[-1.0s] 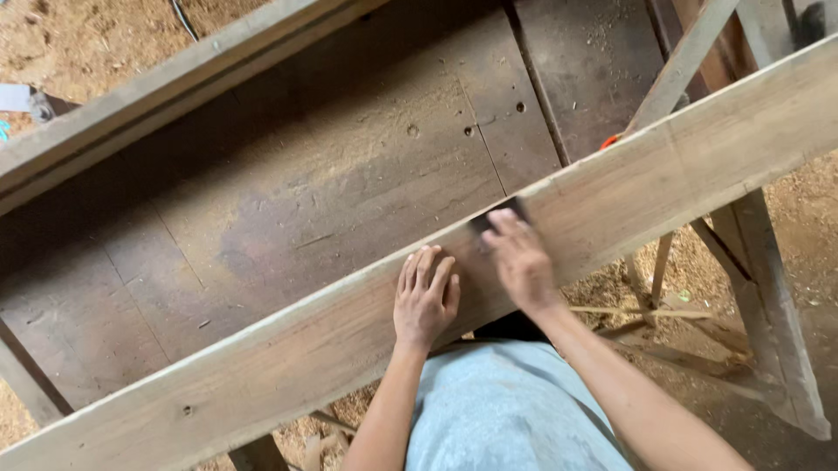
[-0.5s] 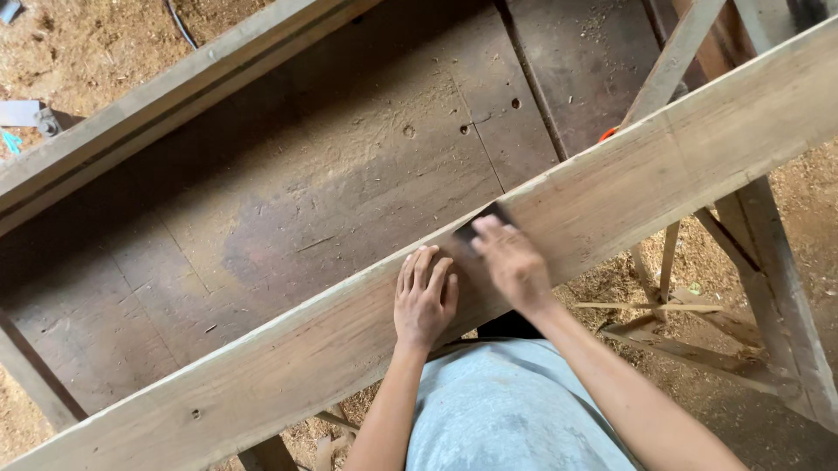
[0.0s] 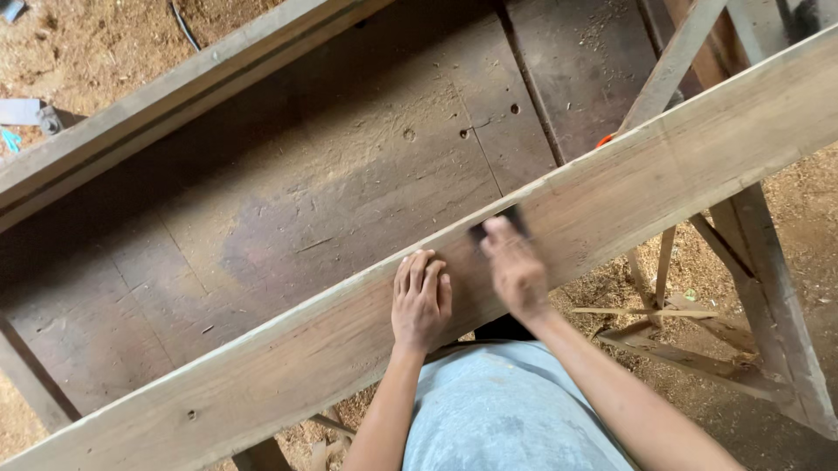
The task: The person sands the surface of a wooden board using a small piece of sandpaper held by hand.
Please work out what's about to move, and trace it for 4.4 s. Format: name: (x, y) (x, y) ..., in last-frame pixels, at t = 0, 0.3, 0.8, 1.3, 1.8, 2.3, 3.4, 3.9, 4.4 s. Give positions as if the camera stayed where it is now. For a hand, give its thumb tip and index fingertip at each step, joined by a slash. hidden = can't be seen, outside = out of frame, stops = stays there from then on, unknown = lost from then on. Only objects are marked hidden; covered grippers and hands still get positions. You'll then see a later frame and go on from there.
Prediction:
small black sandpaper piece: (499, 228) (515, 226) (469, 252) (492, 228) (473, 249) (488, 227) (491, 232) (477, 260) (509, 241)
left hand: (444, 279)/(439, 266) (440, 281)/(437, 264) (427, 283)/(418, 264) (434, 279)/(425, 264) stops
right hand: (493, 255)/(484, 239) (496, 251)/(491, 240) (475, 259)/(465, 254) (485, 258)/(477, 247) (479, 260)/(468, 251) (472, 259)/(464, 251) (485, 264)/(478, 252) (478, 271)/(471, 260) (491, 259)/(482, 248)

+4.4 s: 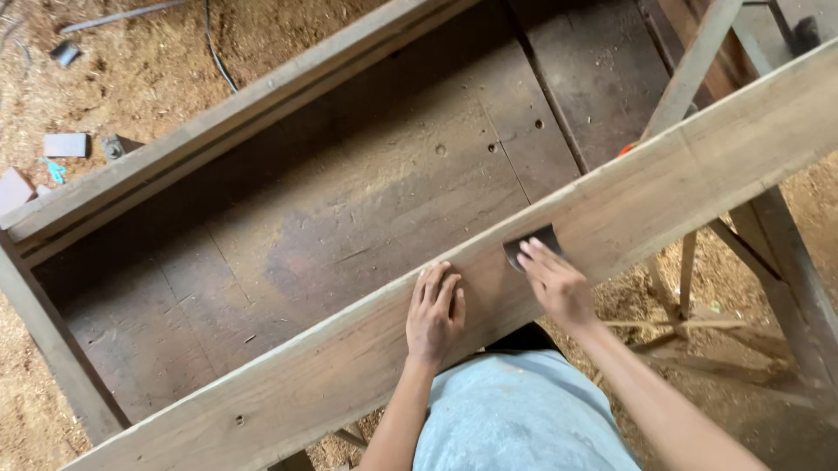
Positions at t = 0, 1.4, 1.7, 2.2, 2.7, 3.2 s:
small black sandpaper piece: (532, 246) (504, 285) (517, 273) (486, 297) (468, 281) (446, 266)
left hand: (458, 288)/(455, 273) (454, 292)/(449, 280) (466, 291)/(454, 279) (448, 303)/(443, 292) (415, 307)/(415, 297) (418, 313)/(417, 302)
right hand: (515, 265)/(506, 254) (510, 311)/(507, 302) (520, 307)/(513, 297) (491, 313)/(489, 302) (454, 297)/(464, 304) (443, 273)/(445, 280)

